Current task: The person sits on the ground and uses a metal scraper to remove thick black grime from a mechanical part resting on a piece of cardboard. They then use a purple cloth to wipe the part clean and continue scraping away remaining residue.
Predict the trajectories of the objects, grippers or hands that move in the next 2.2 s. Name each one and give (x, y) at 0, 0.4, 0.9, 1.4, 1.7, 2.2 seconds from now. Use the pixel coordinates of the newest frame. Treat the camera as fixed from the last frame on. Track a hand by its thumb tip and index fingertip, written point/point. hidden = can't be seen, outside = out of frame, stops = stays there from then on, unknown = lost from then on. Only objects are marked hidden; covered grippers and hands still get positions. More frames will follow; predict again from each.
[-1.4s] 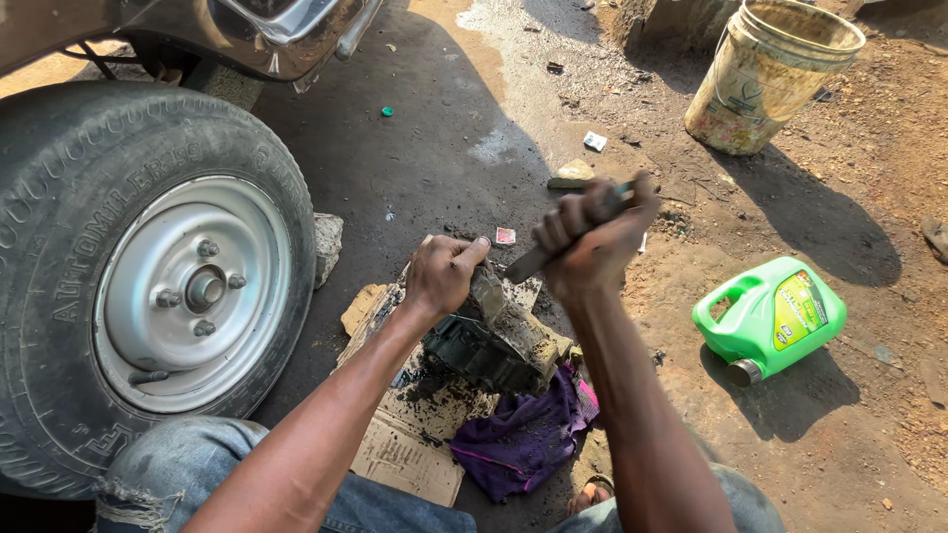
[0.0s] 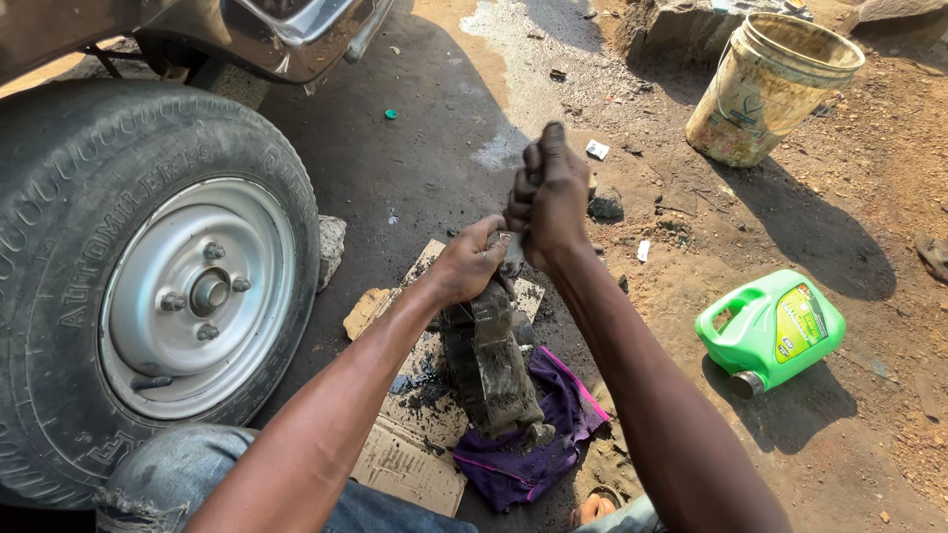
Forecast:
metal scraper: (521, 230) (504, 257) (519, 248) (523, 263) (540, 242) (525, 259)
right hand: (556, 129)/(531, 175) (539, 150)/(521, 196) (567, 148)/(540, 194) (559, 194)/(532, 214) (599, 161)/(563, 200) (581, 172)/(547, 212)

